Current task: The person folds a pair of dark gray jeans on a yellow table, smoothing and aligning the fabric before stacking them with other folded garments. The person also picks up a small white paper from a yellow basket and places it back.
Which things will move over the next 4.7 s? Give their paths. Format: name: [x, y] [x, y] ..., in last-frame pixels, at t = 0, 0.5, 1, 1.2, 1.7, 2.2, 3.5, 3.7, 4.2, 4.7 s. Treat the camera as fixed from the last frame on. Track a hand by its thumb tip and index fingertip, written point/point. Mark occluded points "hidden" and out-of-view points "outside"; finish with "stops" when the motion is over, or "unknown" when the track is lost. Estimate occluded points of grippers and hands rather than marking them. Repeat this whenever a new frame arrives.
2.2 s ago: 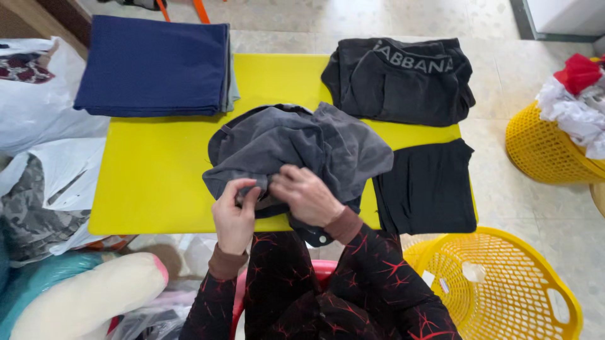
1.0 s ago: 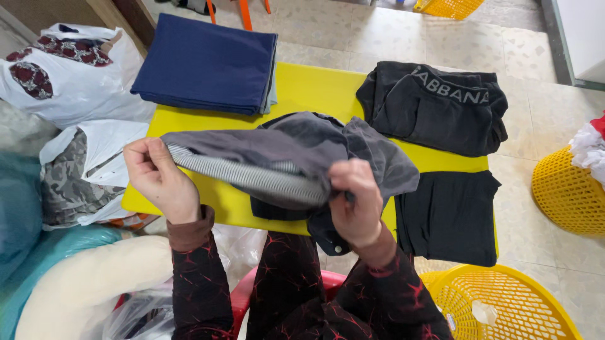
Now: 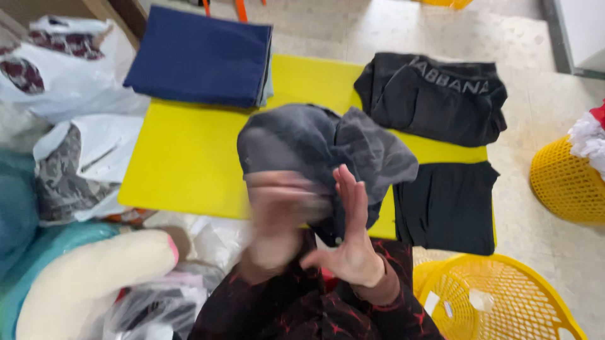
dark gray denim shorts: [321, 159] [355, 182] [418, 83] [354, 114] [320, 171] [313, 177] [319, 180] [322, 179] [319, 171] [314, 170]
left hand: [291, 194]/[294, 189] [262, 158]/[268, 158] outside/[232, 10] [174, 113]/[198, 97] [244, 172]/[228, 151] [208, 131]/[194, 118] [395, 151]/[397, 139] [393, 135]/[394, 134] [350, 129]/[356, 100] [222, 123]/[221, 134]
right hand: [339, 211]/[361, 179] [476, 178]/[472, 164] outside [547, 159]/[544, 164] [433, 191]/[437, 189] [420, 182]/[424, 178] [413, 238]/[418, 232] [410, 243]/[419, 237] [433, 216]/[438, 216] [335, 239]/[341, 199]

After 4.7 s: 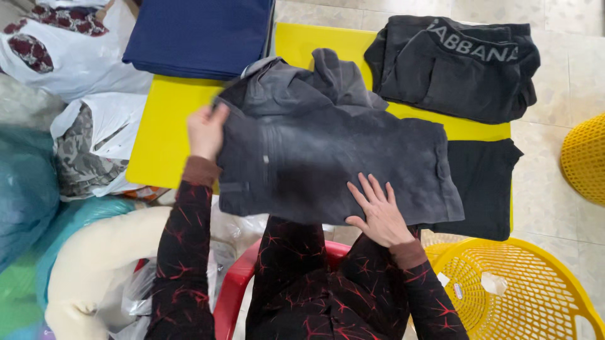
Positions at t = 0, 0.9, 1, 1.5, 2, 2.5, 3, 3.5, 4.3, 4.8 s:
dark gray denim shorts: [321, 151] [316, 135] [313, 137] [319, 137] [312, 137] [299, 142] stops
left hand: [227, 104]/[227, 115] [227, 131]/[228, 111] [224, 136]/[229, 117] [311, 178]/[303, 144] [324, 180]/[318, 148] [425, 134]/[417, 126] [426, 130]/[420, 121] [406, 178]/[416, 153] [419, 168]/[422, 136] [419, 163]/[422, 134]
right hand: [343, 221]/[349, 180] [388, 198]/[375, 179] [374, 210]/[364, 192] [340, 187]/[345, 160] [379, 186]/[392, 167] [423, 210]/[430, 222] [421, 214]/[432, 218] [388, 224]/[407, 205] [378, 227]/[407, 204] [381, 229]/[405, 204]

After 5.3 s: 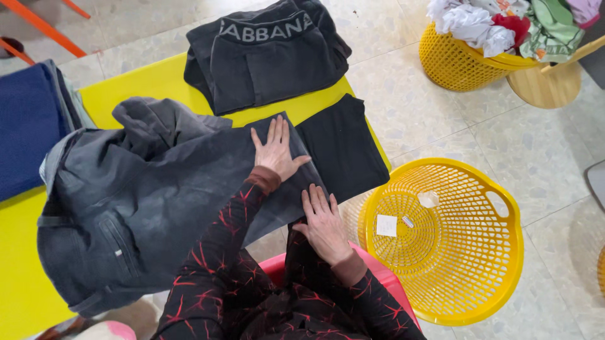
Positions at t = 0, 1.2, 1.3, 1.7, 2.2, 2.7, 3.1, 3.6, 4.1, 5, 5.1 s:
dark gray denim shorts: [172, 196] [140, 186] [144, 188] [195, 203] [213, 197] [191, 207] [178, 204] [194, 183] [188, 180] [166, 215] [190, 215]
left hand: [307, 159]/[281, 122] outside outside [52, 237]/[61, 240] [49, 208]/[71, 212] [69, 185]/[75, 178] [23, 184]/[29, 184] [78, 161]/[74, 161] [88, 158]/[76, 146] [23, 244]/[19, 249] [106, 288]/[103, 294]
right hand: [294, 228]/[305, 191] [199, 75]/[183, 68] [237, 77]/[236, 78] [293, 143]/[301, 136] [318, 134]/[322, 131] [239, 142]/[249, 129] [276, 117]/[292, 114] [225, 205]/[211, 174] [261, 117]/[260, 109] [337, 158]/[324, 155] [347, 200]/[330, 198]

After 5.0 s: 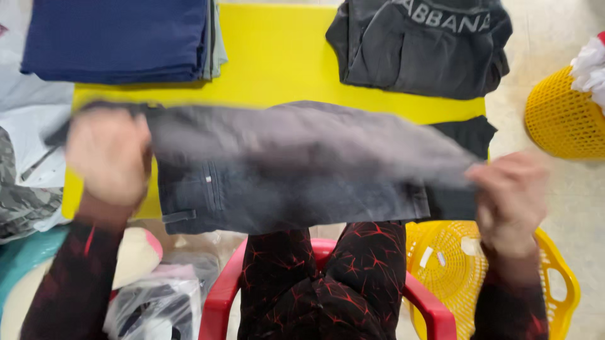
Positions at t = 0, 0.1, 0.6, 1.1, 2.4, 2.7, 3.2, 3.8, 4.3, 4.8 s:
dark gray denim shorts: [288, 165] [290, 172] [292, 187] [287, 192] [281, 190] [284, 186] [276, 182] [275, 180] [279, 182] [282, 184]
left hand: [145, 135]/[141, 138] [189, 207]/[185, 211] [313, 134]/[314, 128] [314, 150]/[299, 145] [354, 124]/[340, 126] [365, 137]/[378, 114] [340, 110]/[341, 102] [305, 111]/[300, 108] [303, 106]/[302, 110] [312, 145]/[318, 131]
right hand: [482, 180]/[473, 172] [449, 224]/[433, 215] [427, 142]/[433, 154] [440, 180]/[444, 180] [401, 200]/[401, 183] [373, 229]/[357, 209] [382, 190]/[382, 175] [407, 111]/[416, 117] [406, 122]/[420, 127] [412, 129]/[424, 127]

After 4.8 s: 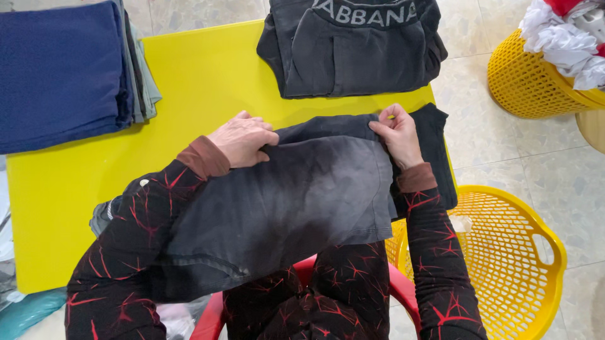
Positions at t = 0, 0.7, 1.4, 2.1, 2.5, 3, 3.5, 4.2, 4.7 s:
dark gray denim shorts: [248, 208] [250, 200] [244, 200] [248, 200] [248, 202] [258, 198] [265, 185] [275, 165] [255, 184]
left hand: [268, 164]/[271, 148] [253, 141]/[247, 135] [289, 142]/[274, 125] [319, 106]/[312, 107] [317, 121]/[317, 100] [324, 115]/[322, 100] [286, 126]/[273, 108] [271, 148]/[249, 112] [146, 157]/[127, 160]
right hand: [371, 124]/[382, 120] [364, 112]/[375, 107] [371, 211]/[391, 210] [369, 190]/[376, 195] [372, 191]/[381, 180] [374, 184]/[387, 160] [325, 161]/[327, 131] [331, 147]/[333, 118] [287, 222]/[271, 188]

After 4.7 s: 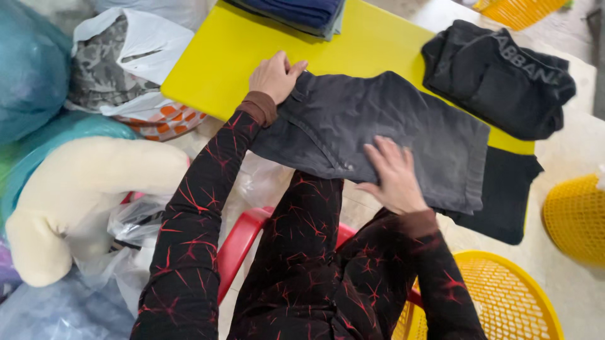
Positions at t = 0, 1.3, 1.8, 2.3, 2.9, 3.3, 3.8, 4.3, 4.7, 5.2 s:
dark gray denim shorts: [364, 137] [396, 130] [390, 130] [372, 135] [374, 143] [369, 141] [372, 143] [377, 133] [362, 142] [355, 149]
left hand: [306, 68]/[290, 63] [306, 146]/[312, 124] [307, 100]/[314, 100] [279, 106]/[286, 102] [279, 103]/[277, 86] [282, 89]/[272, 78] [300, 69]/[287, 76] [296, 76]/[289, 71] [310, 114]/[305, 103] [303, 99]/[295, 80]
right hand: [362, 185]/[372, 148] [347, 87]/[357, 77] [345, 103]/[355, 90] [301, 187]/[292, 150] [322, 166]/[325, 131] [318, 146]/[318, 113] [312, 147]/[313, 116] [327, 107]/[333, 79] [341, 114]/[339, 103] [331, 103]/[339, 80]

